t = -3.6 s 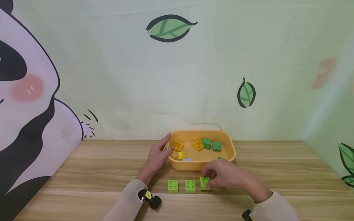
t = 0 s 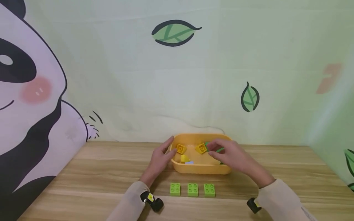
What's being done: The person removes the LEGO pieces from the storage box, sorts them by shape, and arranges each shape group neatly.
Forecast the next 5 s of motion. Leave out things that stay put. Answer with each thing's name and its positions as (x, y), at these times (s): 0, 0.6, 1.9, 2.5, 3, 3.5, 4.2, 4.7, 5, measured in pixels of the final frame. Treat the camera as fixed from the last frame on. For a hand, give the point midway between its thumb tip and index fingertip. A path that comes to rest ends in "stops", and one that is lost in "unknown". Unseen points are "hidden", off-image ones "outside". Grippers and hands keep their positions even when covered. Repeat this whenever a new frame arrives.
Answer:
yellow sloped brick: (185, 158) (185, 158) (184, 158) (184, 156) (184, 155) (187, 153) (192, 152) (197, 155) (200, 157)
right hand: (203, 148) (190, 150) (180, 154) (180, 153) (181, 152) (183, 149) (188, 148) (192, 150) (196, 153)

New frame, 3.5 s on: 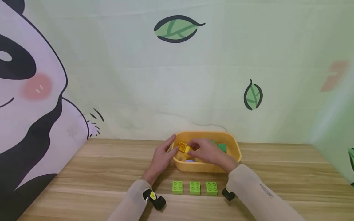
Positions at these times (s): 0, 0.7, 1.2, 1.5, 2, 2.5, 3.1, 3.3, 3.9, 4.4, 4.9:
yellow sloped brick: (189, 151) (195, 150) (199, 154) (202, 156) (206, 159) (207, 162) (213, 164) (215, 164) (216, 167) (204, 179) (196, 193)
right hand: (184, 147) (190, 147) (195, 149) (198, 151) (201, 155) (203, 156) (208, 158) (209, 159) (210, 162) (198, 173) (190, 185)

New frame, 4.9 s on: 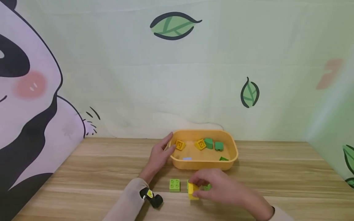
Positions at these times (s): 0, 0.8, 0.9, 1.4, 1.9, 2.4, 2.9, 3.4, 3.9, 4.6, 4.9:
yellow sloped brick: (193, 191) (191, 206) (191, 207) (193, 209) (191, 208) (191, 206) (192, 205) (194, 209) (192, 209) (187, 208) (180, 203)
right hand: (187, 184) (184, 195) (184, 196) (187, 197) (185, 197) (187, 195) (189, 198) (192, 203) (189, 201) (182, 201) (176, 195)

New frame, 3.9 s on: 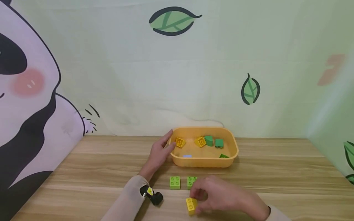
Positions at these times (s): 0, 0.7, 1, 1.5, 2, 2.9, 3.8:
yellow sloped brick: (192, 206) (187, 206) (181, 200) (175, 199) stops
right hand: (189, 198) (182, 198) (176, 193) (172, 191) (171, 191) (171, 190) (188, 143)

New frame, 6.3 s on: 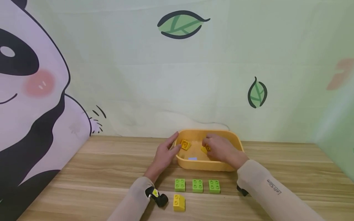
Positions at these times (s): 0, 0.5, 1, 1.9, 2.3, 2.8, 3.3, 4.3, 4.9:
yellow sloped brick: (205, 149) (206, 148) (204, 146) (198, 154) (200, 164) (201, 176) (196, 190) (199, 207) (198, 205)
right hand: (201, 147) (201, 146) (200, 145) (197, 151) (199, 160) (198, 172) (194, 183) (194, 198) (191, 199)

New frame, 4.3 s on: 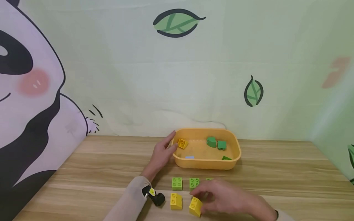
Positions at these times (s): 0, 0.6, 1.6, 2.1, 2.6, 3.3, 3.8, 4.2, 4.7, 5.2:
right hand: (190, 197) (187, 198) (188, 192) (188, 164) (187, 148) (183, 138) (183, 138) (182, 140) (180, 143) (183, 141)

